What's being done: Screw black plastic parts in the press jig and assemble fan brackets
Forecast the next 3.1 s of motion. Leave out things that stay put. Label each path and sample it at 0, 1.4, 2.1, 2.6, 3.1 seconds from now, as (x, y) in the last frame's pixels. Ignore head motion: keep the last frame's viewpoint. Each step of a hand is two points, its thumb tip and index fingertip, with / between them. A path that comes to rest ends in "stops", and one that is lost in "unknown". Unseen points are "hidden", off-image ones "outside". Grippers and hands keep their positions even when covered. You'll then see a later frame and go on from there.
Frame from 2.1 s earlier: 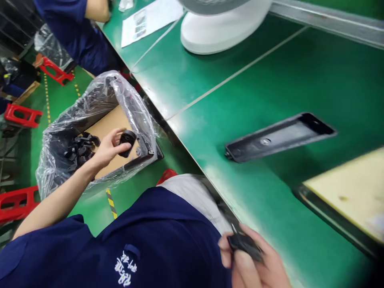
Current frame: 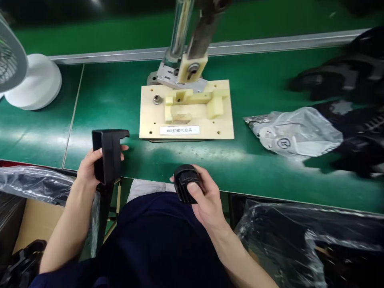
black curved plastic clamp: (187, 184) (223, 127) (196, 114) stops
black knob screw: hidden (205, 128) (180, 115) stops
black rectangular bracket housing: (109, 154) (102, 144) stops
left hand: (108, 144)/(118, 140) (100, 133)/(98, 134) (161, 132)/(161, 110) (187, 128)/(177, 89) (184, 134)/(169, 97)
right hand: (188, 179)/(184, 166) (202, 134)/(206, 112) (221, 101)/(223, 76) (219, 104)/(213, 93) (304, 135)/(297, 136)

